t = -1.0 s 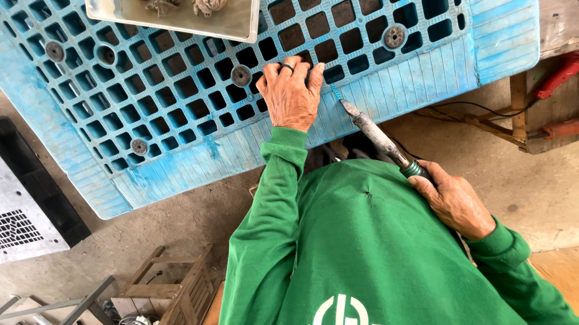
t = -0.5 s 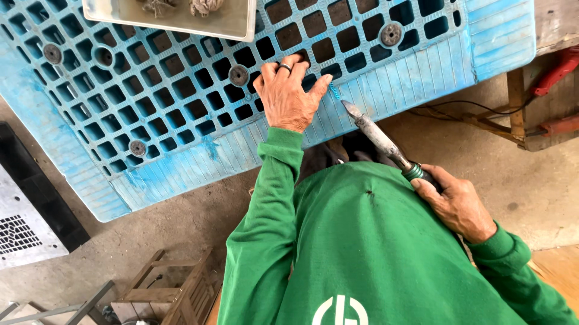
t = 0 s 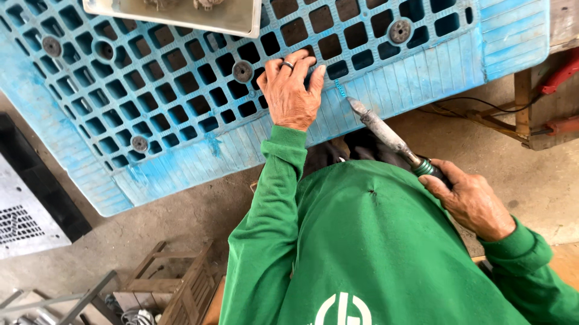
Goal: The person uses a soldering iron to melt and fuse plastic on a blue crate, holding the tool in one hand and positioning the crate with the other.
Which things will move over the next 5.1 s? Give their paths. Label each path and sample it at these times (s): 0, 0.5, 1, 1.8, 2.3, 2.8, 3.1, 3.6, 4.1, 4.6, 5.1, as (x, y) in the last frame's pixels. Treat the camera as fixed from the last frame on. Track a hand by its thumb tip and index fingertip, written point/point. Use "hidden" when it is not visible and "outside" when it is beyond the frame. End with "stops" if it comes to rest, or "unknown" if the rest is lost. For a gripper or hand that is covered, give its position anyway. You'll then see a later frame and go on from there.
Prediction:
soldering iron with green and black handle: (404, 151) (393, 151) (400, 165) (378, 175) (372, 165) (369, 165) (369, 161) (391, 159) (396, 177) (358, 177) (345, 174)
left hand: (325, 68)/(313, 60) (272, 158)/(268, 149) (314, 126)/(309, 116) (320, 70)/(315, 48) (319, 68)/(315, 46) (319, 67)/(316, 45) (320, 68)/(316, 47) (320, 66)/(316, 45) (321, 67)/(317, 47) (313, 69)/(312, 49) (308, 71)/(307, 52)
right hand: (422, 179)/(432, 163) (415, 176)/(423, 153) (414, 209)/(425, 176) (387, 211)/(393, 185) (377, 200)/(387, 167) (373, 199)/(384, 165) (374, 195)/(385, 160) (411, 197)/(417, 161) (414, 211)/(405, 180) (361, 211)/(371, 177) (346, 208)/(360, 178)

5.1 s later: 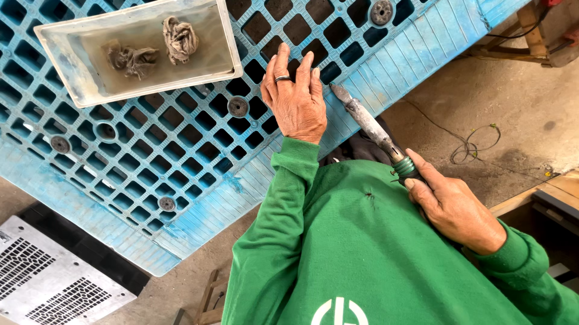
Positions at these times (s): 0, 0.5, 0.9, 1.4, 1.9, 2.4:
soldering iron with green and black handle: (392, 151) (390, 147) (404, 145) (446, 121) (463, 92) (501, 70)
left hand: (318, 71)/(311, 56) (317, 70)/(309, 55) (317, 70)/(311, 54) (329, 58)/(322, 45) (343, 66)/(334, 53) (356, 61)/(348, 49)
right hand: (406, 183)/(408, 148) (404, 180)/(409, 140) (429, 176)/(418, 146) (483, 149)/(471, 118) (508, 113)/(489, 78) (557, 80)/(528, 52)

